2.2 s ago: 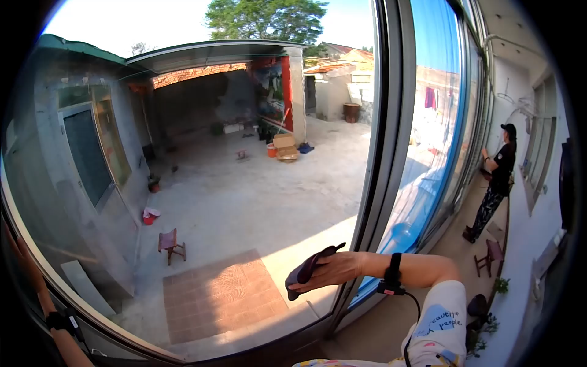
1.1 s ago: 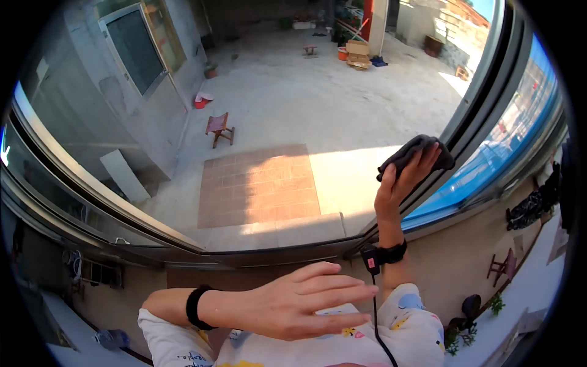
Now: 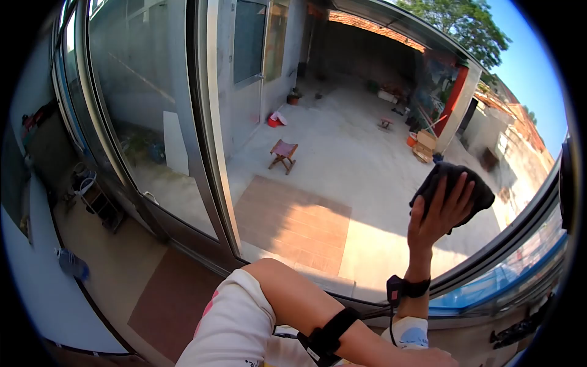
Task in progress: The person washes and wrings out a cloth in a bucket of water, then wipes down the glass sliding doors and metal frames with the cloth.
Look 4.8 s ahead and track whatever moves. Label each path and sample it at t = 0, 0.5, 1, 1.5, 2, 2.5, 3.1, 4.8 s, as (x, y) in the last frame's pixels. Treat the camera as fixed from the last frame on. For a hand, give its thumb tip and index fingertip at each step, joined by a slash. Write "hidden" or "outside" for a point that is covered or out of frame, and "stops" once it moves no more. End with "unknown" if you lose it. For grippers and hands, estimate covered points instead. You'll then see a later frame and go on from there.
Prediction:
dark gray cleaning cloth: (451, 193) (257, 136) (197, 108) (215, 34) (250, 235) (334, 143) (251, 139) (287, 249)
left hand: outside (311, 365)/(330, 360) (167, 271)/(170, 265) (183, 259)/(187, 250) (189, 259)/(193, 247) (201, 219)/(198, 197) (206, 135)/(201, 107) (247, 134)/(248, 98)
right hand: (397, 213)/(410, 191) (247, 135)/(232, 114) (188, 136)/(173, 124) (183, 39)/(181, 11) (260, 241)/(245, 233) (294, 168)/(295, 150) (236, 146)/(233, 126) (287, 242)/(305, 252)

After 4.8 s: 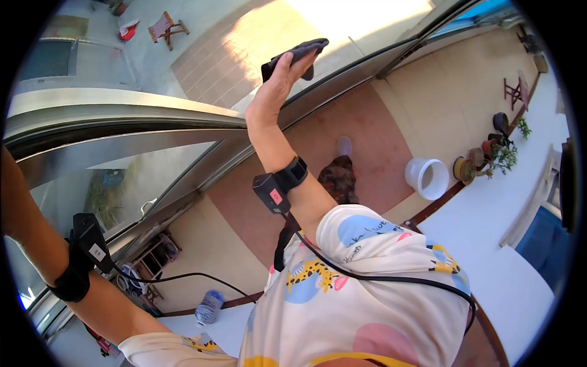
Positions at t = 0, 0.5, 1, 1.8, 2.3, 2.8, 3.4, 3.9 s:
dark gray cleaning cloth: (292, 58) (288, 97) (324, 51) (352, 50) (365, 44) outside outside (432, 16)
right hand: (280, 49)/(314, 36) (295, 95)/(297, 96) (319, 56)/(330, 59) (353, 52)/(354, 57) (380, 37)/(380, 42) outside outside (431, 19)/(429, 22)

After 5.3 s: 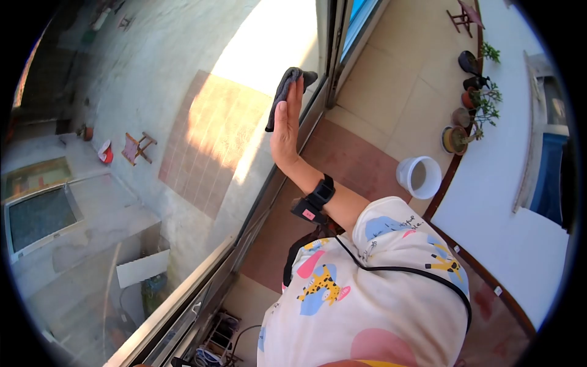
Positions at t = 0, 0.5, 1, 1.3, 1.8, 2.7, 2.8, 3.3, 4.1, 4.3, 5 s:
dark gray cleaning cloth: hidden (316, 89) (316, 81) (251, 123) (321, 76) (252, 212) (243, 230) (253, 245) (186, 318) (188, 307) (208, 282)

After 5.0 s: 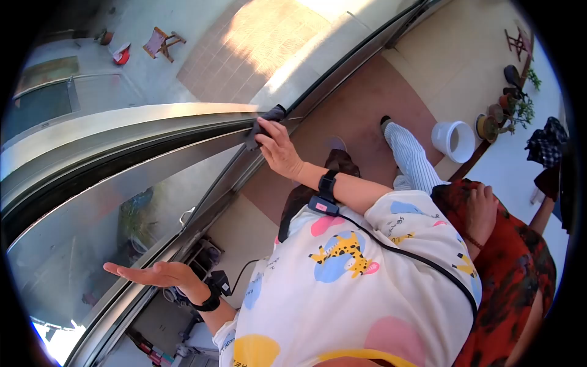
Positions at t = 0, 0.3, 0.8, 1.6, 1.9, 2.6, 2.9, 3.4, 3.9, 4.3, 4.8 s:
dark gray cleaning cloth: (264, 125) (204, 152) (172, 163) (124, 182) (266, 154) (205, 313) (176, 316) (138, 290) (111, 318) (112, 331) (139, 281)
left hand: (159, 261)/(121, 261) (153, 277)/(120, 278) (154, 286)/(128, 281) (194, 282)/(170, 277) (213, 309)/(198, 310) (210, 316)/(210, 313) (193, 322)/(185, 321) (192, 310)/(187, 306) (183, 309)/(178, 306) (184, 309)/(178, 306) (193, 310)/(188, 307)
right hand: (272, 142)/(267, 132) (185, 164)/(167, 161) unknown

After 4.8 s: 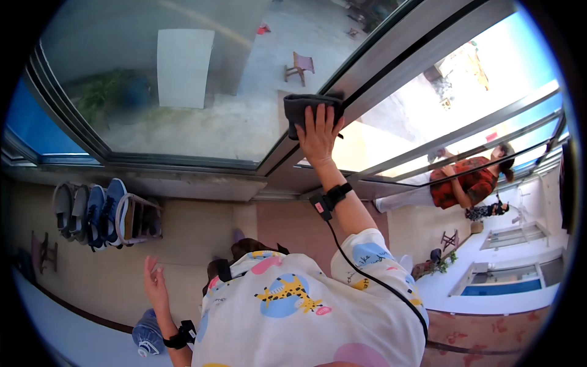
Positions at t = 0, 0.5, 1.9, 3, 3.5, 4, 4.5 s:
dark gray cleaning cloth: (313, 113) (434, 34) (379, 90) (307, 149) (340, 123) (282, 163) (264, 167)
left hand: (158, 269)/(147, 256) (180, 233)/(169, 215) (206, 178)/(208, 153) (145, 218)/(139, 199) (148, 218)/(142, 197) (146, 231)/(136, 212) (139, 255)/(126, 241)
right hand: (298, 130)/(302, 113) (418, 38)/(458, 35) (361, 72)/(406, 78) (313, 148)/(319, 155) (335, 111)/(360, 123) (288, 166)/(285, 171) (277, 165)/(274, 157)

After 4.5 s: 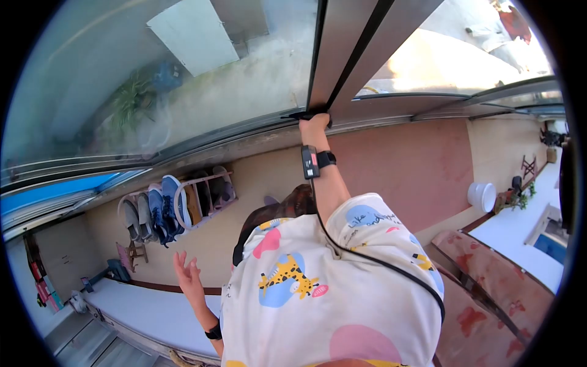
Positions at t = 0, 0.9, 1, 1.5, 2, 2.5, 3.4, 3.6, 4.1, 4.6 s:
dark gray cleaning cloth: (309, 116) (356, 140) (301, 146) (194, 149) (180, 147) (166, 178) (228, 62) hidden (147, 112) hidden
left hand: (190, 262)/(176, 251) (172, 178)/(176, 79) (280, 216)/(212, 89) (206, 150)/(184, 124) (165, 171)/(147, 127) (150, 180)/(144, 144) (185, 216)/(180, 197) (165, 217)/(157, 196) (174, 234)/(164, 216) (158, 250)/(147, 234)
right hand: (324, 110)/(319, 100) (315, 3)/outside (251, 66)/(257, 20) (224, 95)/(226, 62) (211, 127)/(213, 117) (168, 202)/(173, 141) (237, 87)/(224, 81) unknown

